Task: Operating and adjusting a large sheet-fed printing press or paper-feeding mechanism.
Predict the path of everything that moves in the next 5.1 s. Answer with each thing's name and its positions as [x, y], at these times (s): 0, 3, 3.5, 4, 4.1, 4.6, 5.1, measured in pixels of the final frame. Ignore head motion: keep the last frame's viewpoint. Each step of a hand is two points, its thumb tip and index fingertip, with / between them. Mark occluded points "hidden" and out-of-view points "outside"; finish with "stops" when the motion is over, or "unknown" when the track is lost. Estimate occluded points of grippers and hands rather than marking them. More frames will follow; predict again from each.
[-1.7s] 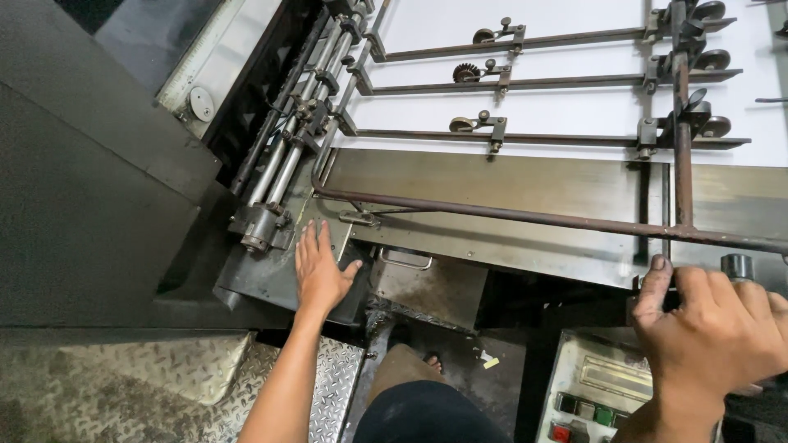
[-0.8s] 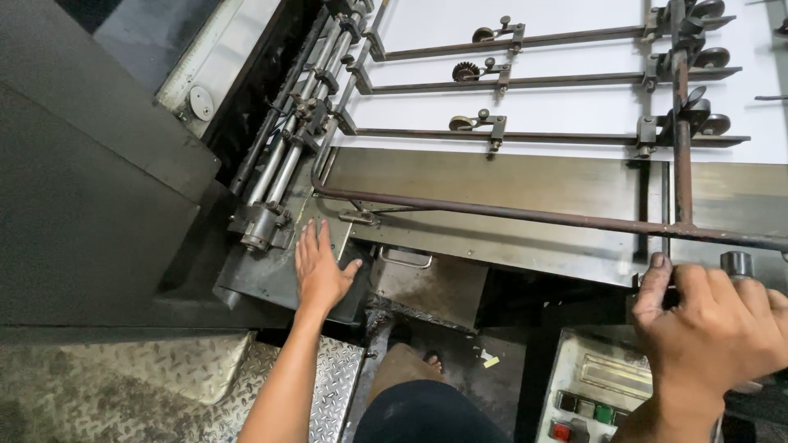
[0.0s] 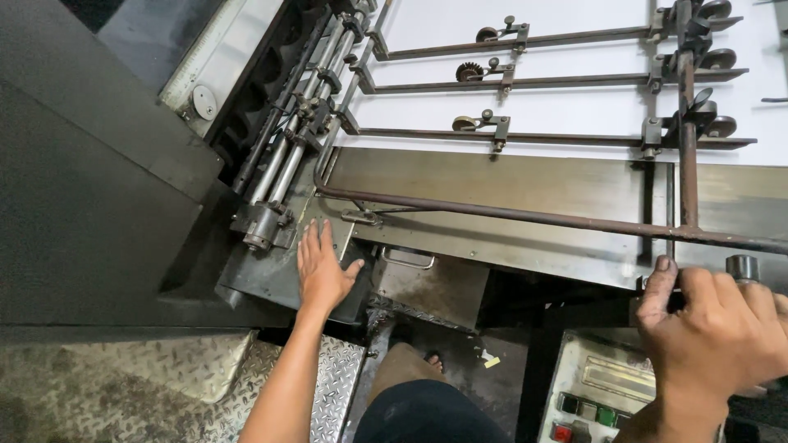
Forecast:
right hand: [682, 289]/[689, 313] [707, 299]/[732, 326] [710, 305]/[734, 329] [679, 307]/[703, 328] [671, 304]/[697, 328] [667, 312]/[690, 332] [664, 329]/[688, 343]

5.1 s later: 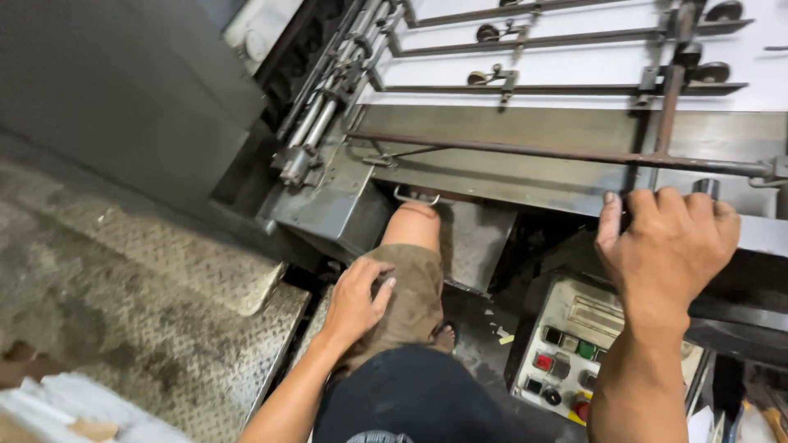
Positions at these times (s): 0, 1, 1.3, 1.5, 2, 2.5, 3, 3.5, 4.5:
left hand: [391, 282]/[389, 268] [367, 198]/[341, 159] [370, 195]/[339, 151] stops
right hand: [618, 209]/[638, 219] [613, 164]/[646, 193] [627, 168]/[653, 197] [631, 178]/[655, 206] [624, 175]/[651, 203] [624, 174]/[649, 202] [624, 177]/[648, 198] [625, 175]/[648, 202] [629, 188]/[651, 209]

